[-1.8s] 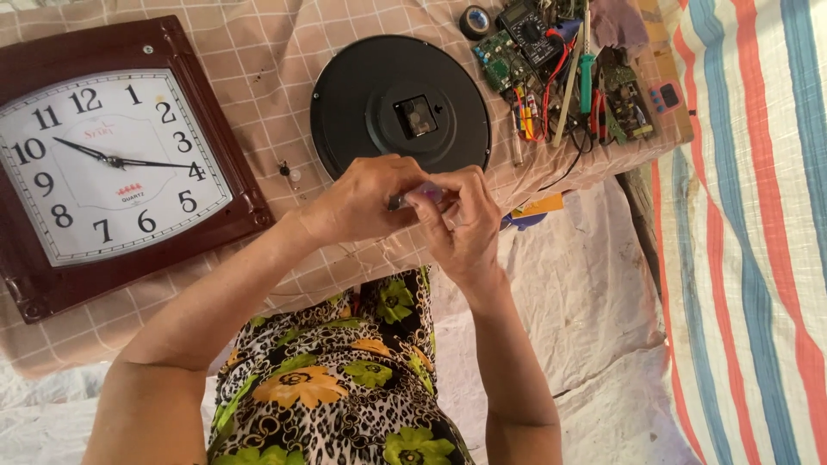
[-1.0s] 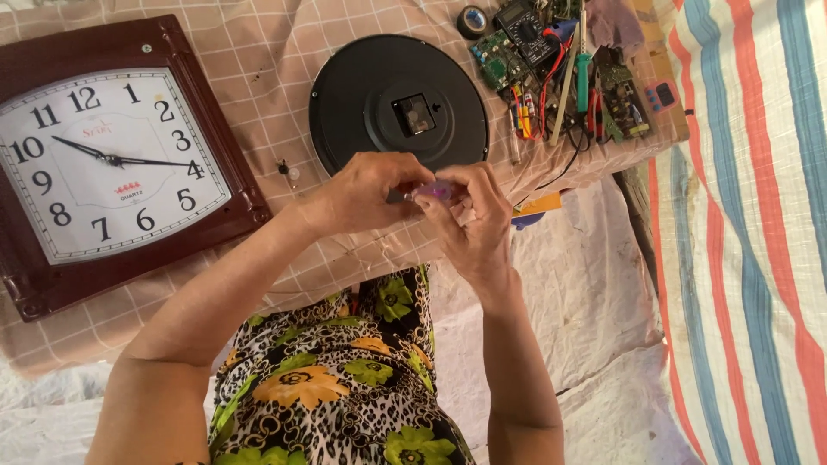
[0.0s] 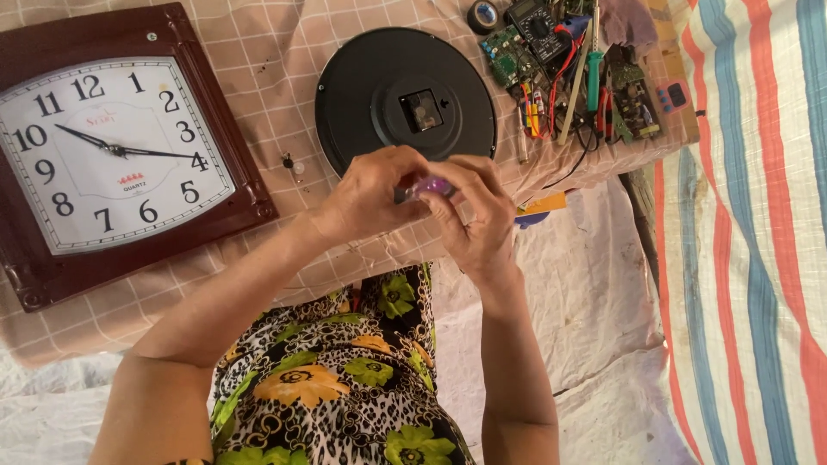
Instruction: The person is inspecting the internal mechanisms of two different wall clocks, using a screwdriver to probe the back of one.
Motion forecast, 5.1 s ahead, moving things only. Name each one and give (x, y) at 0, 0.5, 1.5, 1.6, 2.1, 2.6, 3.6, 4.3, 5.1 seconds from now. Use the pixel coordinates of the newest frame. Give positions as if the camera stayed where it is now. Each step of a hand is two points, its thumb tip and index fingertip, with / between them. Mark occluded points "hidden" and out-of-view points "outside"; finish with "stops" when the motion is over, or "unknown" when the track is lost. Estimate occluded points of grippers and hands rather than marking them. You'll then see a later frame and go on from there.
right hand: (424, 189)/(427, 164) (421, 188)/(431, 160) (428, 195)/(428, 165) (431, 199)/(425, 169) (436, 202)/(436, 168) (432, 204)/(429, 172) (435, 198)/(445, 163) (436, 200)/(434, 165) (435, 205)/(433, 171)

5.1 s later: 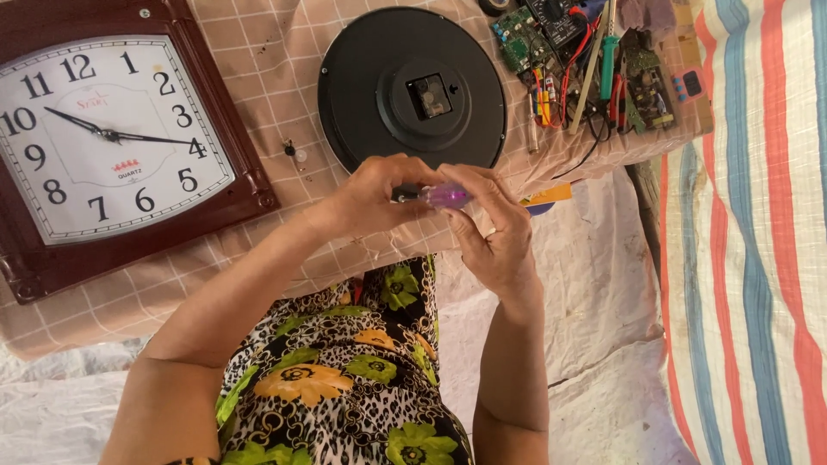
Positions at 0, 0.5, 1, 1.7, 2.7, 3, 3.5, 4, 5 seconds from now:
purple-handled screwdriver: (437, 195) (439, 193) (439, 195) (444, 201) (452, 212) (457, 224) (457, 238) (467, 243) (471, 244)
left hand: (442, 214)/(441, 190) (439, 210)/(438, 187) (444, 219)/(439, 186) (443, 216)/(443, 192) (442, 225)/(445, 193) (398, 198)/(405, 185) (395, 205)/(391, 200) (404, 195)/(390, 207) (388, 181)/(379, 191)
right hand: (444, 203)/(444, 167) (441, 202)/(452, 161) (444, 203)/(454, 161) (447, 209)/(463, 166) (452, 220)/(476, 176) (461, 236)/(477, 194) (457, 253)/(464, 221) (467, 258)/(478, 232) (478, 258)/(494, 239)

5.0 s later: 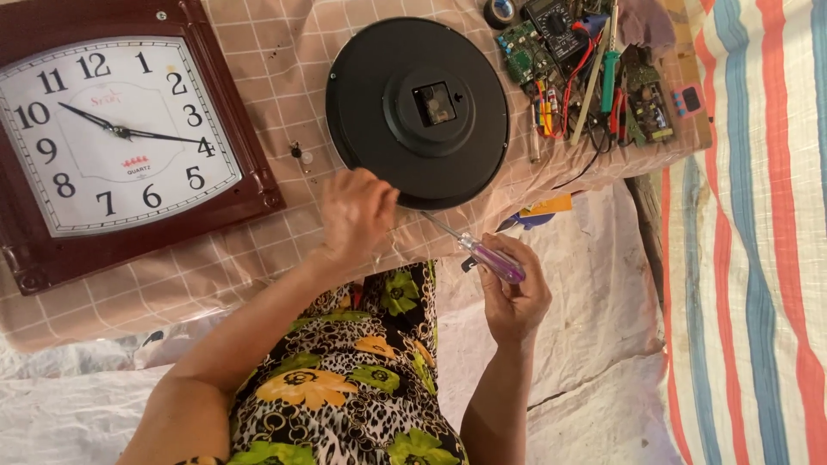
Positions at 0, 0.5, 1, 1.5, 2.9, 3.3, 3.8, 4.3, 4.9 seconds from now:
purple-handled screwdriver: (477, 249) (498, 257) (541, 234) (561, 168) (559, 150) (554, 147) stops
left hand: (395, 187)/(386, 196) (303, 143)/(306, 154) (323, 137)/(315, 143) (466, 163)/(477, 139) (511, 150)/(525, 151) (511, 150)/(524, 151) (512, 149)/(524, 147) stops
right hand: (483, 264)/(500, 245) (510, 265)/(536, 246) (545, 242)/(578, 223) (562, 173)/(591, 147) (555, 149)/(580, 122) (553, 145)/(577, 118) (553, 141)/(576, 113) (555, 141)/(574, 111) (559, 141)/(582, 111)

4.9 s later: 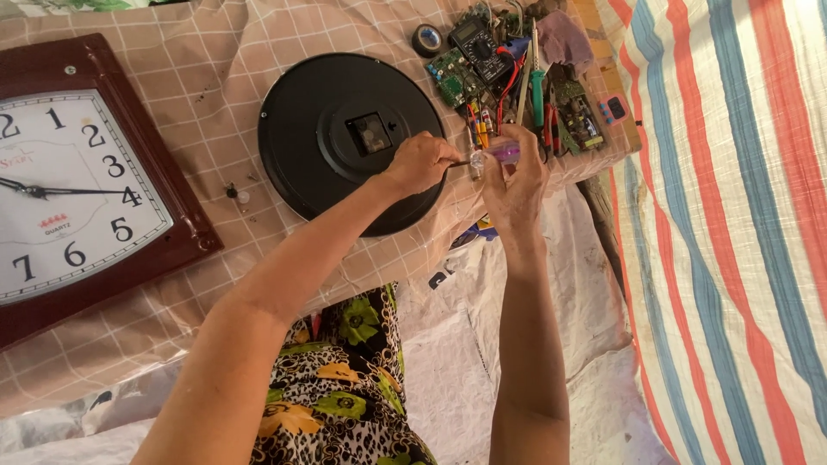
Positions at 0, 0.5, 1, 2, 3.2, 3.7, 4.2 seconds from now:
purple-handled screwdriver: (485, 158) (483, 157) (482, 156) (484, 141) (479, 136) stops
left hand: (449, 163)/(460, 163) (449, 162)/(458, 164) (449, 159)/(457, 163) (469, 157)/(466, 156) (469, 153)/(471, 138) (471, 159)/(473, 139) (474, 157)/(482, 133)
right hand: (486, 157)/(501, 127) (486, 156)/(500, 126) (485, 155)/(495, 124) (491, 126)/(504, 108) (484, 124)/(499, 106) (479, 131)/(484, 107) (484, 133)/(488, 105)

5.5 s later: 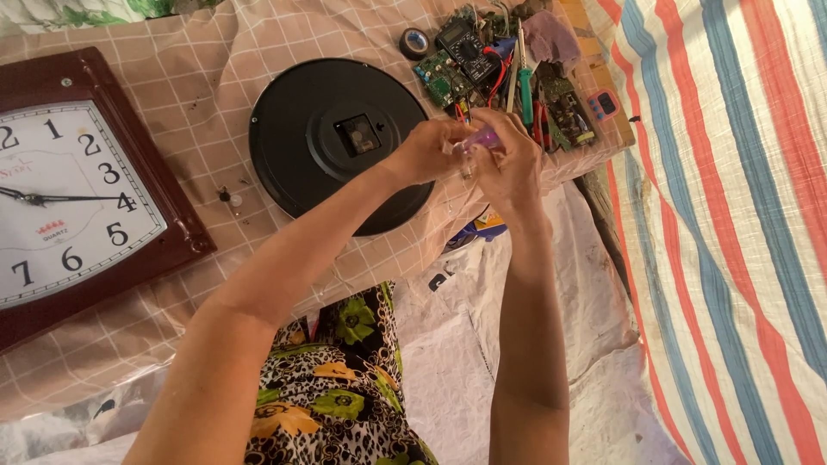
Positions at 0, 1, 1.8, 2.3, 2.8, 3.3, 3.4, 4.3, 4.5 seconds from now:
purple-handled screwdriver: (470, 143) (469, 143) (470, 155) (477, 163) (507, 213) (495, 244) (495, 246) (493, 261) (492, 261)
left hand: (468, 160)/(478, 144) (463, 160)/(467, 145) (460, 170)/(467, 158) (452, 172)/(464, 154) (447, 167)/(444, 166) (444, 175)/(447, 165) (443, 177)/(449, 165) (440, 163)/(438, 156) (444, 166)/(440, 158)
right hand: (477, 140)/(474, 110) (466, 143)/(477, 112) (470, 160)/(481, 124) (484, 168)/(493, 136) (510, 221)/(530, 206) (502, 253)/(520, 245) (502, 257)/(521, 249) (501, 271)/(520, 268) (501, 272)/(520, 269)

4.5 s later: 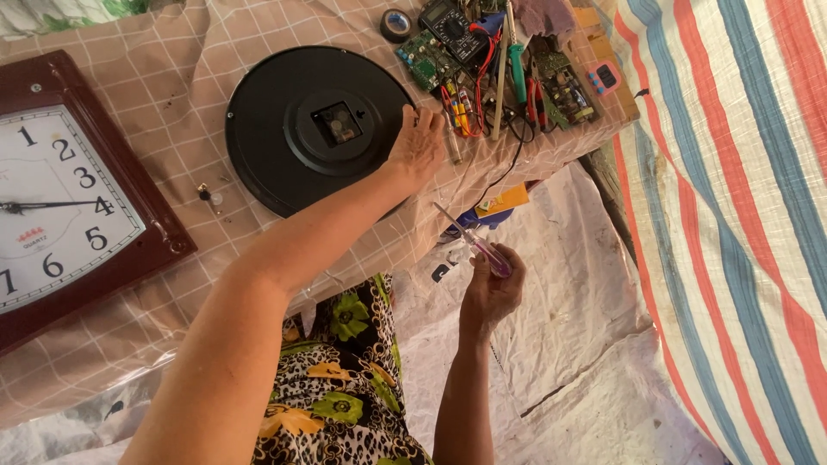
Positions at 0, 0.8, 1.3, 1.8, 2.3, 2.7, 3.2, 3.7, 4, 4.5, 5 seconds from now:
purple-handled screwdriver: (474, 240) (480, 247) (450, 235) (452, 211) (425, 179) (451, 193) (467, 216) (451, 211) (440, 208) (430, 190) (252, 98)
left hand: (427, 148)/(424, 139) (320, 148)/(308, 146) (183, 180)/(202, 181) (247, 128)/(238, 102) (260, 126)/(240, 101) (286, 118)/(261, 81) (368, 151)/(344, 93) (362, 164)/(336, 97) (359, 164)/(334, 95) (340, 134)/(317, 84) (246, 108)/(251, 92)
right hand: (483, 252)/(503, 247) (495, 262)/(512, 257) (466, 252)/(482, 243) (464, 224)/(487, 214) (439, 189)/(462, 174) (461, 202)/(485, 194) (476, 225)/(498, 221) (463, 220)/(486, 214) (454, 218)/(475, 210) (438, 201)/(463, 188) (255, 98)/(260, 72)

